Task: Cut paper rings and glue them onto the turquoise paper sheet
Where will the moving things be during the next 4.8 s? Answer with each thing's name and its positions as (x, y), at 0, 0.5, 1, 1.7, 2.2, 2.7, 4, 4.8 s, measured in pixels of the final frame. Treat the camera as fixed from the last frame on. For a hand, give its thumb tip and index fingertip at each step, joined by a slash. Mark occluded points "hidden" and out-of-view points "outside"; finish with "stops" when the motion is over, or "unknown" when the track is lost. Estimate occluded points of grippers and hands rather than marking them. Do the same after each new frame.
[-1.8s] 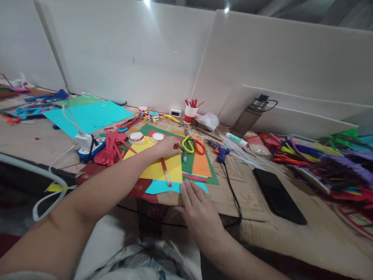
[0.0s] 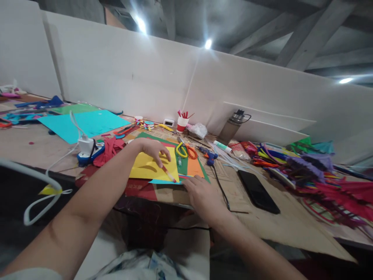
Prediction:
turquoise paper sheet with curved cutouts: (169, 182) (167, 185) (167, 185) (171, 189) (179, 194) (250, 127) (182, 122) (172, 167)
red pen: (168, 173) (182, 168) (186, 168) (188, 165) (189, 164) hidden (138, 104) (147, 105)
left hand: (164, 166)/(171, 161) (178, 164)/(179, 166) (183, 162)/(186, 165) (183, 161)/(186, 163) (184, 161)/(185, 164) (186, 163)/(188, 162) (145, 109)/(150, 113) (150, 110)/(152, 115)
right hand: (190, 187)/(184, 188) (188, 186)/(184, 190) (187, 186)/(184, 191) (190, 205)/(182, 205) (234, 224)/(219, 225) (329, 136)/(334, 137) (220, 142)/(217, 140) (191, 152)/(189, 154)

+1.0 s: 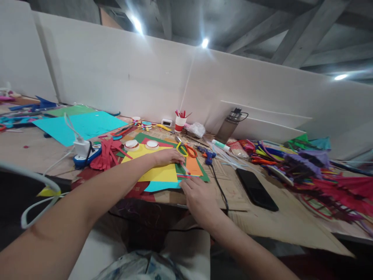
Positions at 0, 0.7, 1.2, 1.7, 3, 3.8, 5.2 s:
turquoise paper sheet with curved cutouts: (165, 186) (168, 190) (174, 196) (247, 126) (177, 122) (169, 168) (160, 168)
red pen: (184, 168) (186, 165) (187, 164) hidden (134, 105) (143, 106) (162, 118)
scissors with yellow and red handles: (185, 149) (185, 149) (185, 149) (185, 149) (185, 149) hidden (187, 112)
left hand: (181, 162)/(185, 165) (181, 161)/(184, 163) (182, 161)/(183, 164) (184, 163)/(186, 162) (141, 110)/(146, 114) (146, 111)/(148, 116) (164, 126)/(167, 130)
right hand: (186, 187)/(182, 191) (188, 206)/(180, 206) (231, 225)/(216, 226) (323, 132)/(329, 134) (217, 142)/(214, 140) (189, 152)/(187, 154) (187, 116)/(185, 114)

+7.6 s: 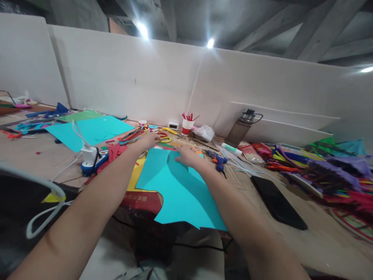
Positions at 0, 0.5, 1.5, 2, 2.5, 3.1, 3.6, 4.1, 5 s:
turquoise paper sheet with curved cutouts: (178, 187) (197, 176) (188, 182) (177, 179) (178, 178) (181, 181) stops
white paper cup base: hidden (160, 148) (157, 152) (157, 140) (163, 145) (171, 154) (172, 158) stops
red and white paper ring: hidden hidden hidden hidden hidden (172, 153) (174, 149) (177, 149) (183, 151)
left hand: (156, 141)/(161, 143) (165, 151)/(165, 145) (157, 151)/(159, 151) (156, 135)/(155, 141) (160, 142)/(159, 146) (168, 149)/(169, 152) (176, 140)/(175, 145) (176, 142)/(178, 144) (183, 144)/(184, 142)
right hand: (176, 157)/(175, 149) (208, 143)/(204, 142) (195, 151)/(191, 151) (181, 150)/(177, 147) (171, 156)/(175, 148) (168, 160)/(169, 148) (172, 155)/(173, 141) (174, 154)/(176, 140) (184, 147)/(181, 147)

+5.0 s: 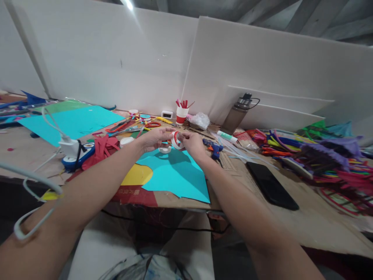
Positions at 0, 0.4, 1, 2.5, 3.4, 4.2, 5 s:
red and white paper ring: (177, 141) (174, 138) (173, 135) (170, 134) (162, 136) (160, 139) (165, 140)
left hand: (176, 134)/(177, 132) (174, 132)/(174, 129) (172, 129)/(173, 126) (165, 131)/(168, 125) (166, 133)/(166, 130) (157, 138)/(158, 137) (170, 143)/(170, 138)
right hand: (177, 137)/(174, 137) (179, 134)/(175, 137) (176, 128)/(180, 137) (195, 143)/(195, 142) (173, 142)/(174, 130) (173, 145)/(177, 131) (189, 147)/(190, 134)

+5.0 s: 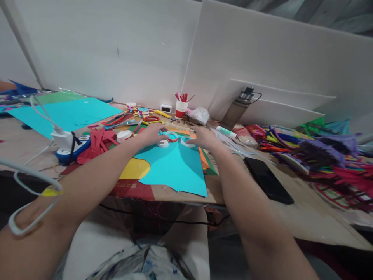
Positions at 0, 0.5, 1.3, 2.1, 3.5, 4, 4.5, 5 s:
white paper cup base: (163, 143) (163, 143) (163, 143) (163, 143) (162, 146) (151, 137) (142, 129) (140, 126)
left hand: (169, 137)/(168, 133) (164, 129)/(163, 128) (155, 120)/(155, 123) (163, 130)/(163, 132) (164, 152)/(169, 143) unknown
right hand: (187, 142)/(189, 129) (191, 127)/(190, 123) (181, 134)/(180, 129) (162, 148)/(158, 146) (175, 140)/(174, 137) (178, 137)/(176, 136) (177, 138)/(175, 136) (175, 141)/(174, 139)

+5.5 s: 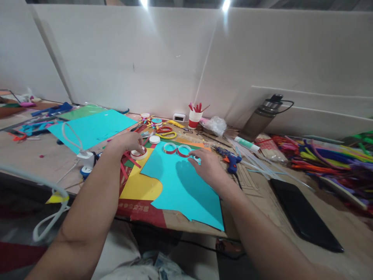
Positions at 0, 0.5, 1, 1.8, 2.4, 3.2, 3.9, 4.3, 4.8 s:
stack of red and white paper rings: (139, 152) (139, 152) (135, 154) (137, 153) (156, 139) (152, 139) (126, 123) (130, 124) (146, 142)
white paper cup base: hidden hidden hidden hidden hidden (170, 140) (152, 139) (150, 139) hidden
left hand: (143, 153)/(141, 148) (138, 154)/(142, 150) (136, 155)/(142, 148) (140, 150)/(137, 149) (164, 141)/(165, 141) (166, 137)/(166, 138) (139, 123)/(134, 123) (141, 120)/(137, 123) (152, 144)/(148, 145)
right hand: (189, 158)/(187, 156) (189, 160)/(186, 158) (187, 161)/(186, 158) (182, 166)/(180, 163) (171, 153)/(168, 149) (173, 137)/(172, 139) (157, 141)/(154, 139) (153, 144)/(150, 141) (186, 134)/(186, 131)

